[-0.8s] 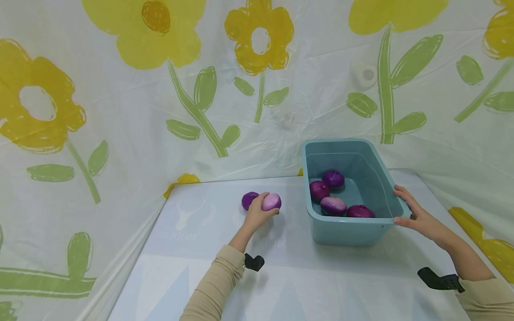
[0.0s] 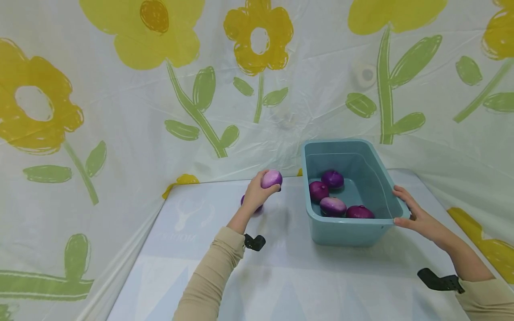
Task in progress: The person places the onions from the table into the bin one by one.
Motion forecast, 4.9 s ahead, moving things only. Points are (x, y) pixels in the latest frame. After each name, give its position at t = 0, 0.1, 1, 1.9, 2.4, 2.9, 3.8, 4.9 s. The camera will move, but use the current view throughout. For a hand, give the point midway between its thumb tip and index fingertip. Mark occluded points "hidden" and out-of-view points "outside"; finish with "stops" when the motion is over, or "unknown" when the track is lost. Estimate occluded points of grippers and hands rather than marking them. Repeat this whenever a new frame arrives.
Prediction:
light purple onion: (271, 180) (272, 177) (291, 157) (330, 156) (356, 214) stops
left hand: (273, 178) (273, 175) (292, 154) (334, 154) (336, 161) (290, 164) (254, 203) (250, 203)

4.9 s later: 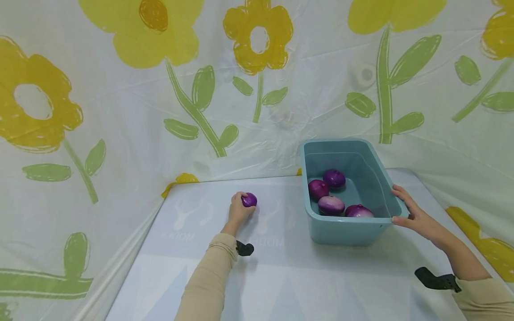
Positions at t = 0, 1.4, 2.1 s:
dark purple onion: (247, 201) (264, 162) (307, 157)
left hand: (249, 203) (265, 163) (310, 157)

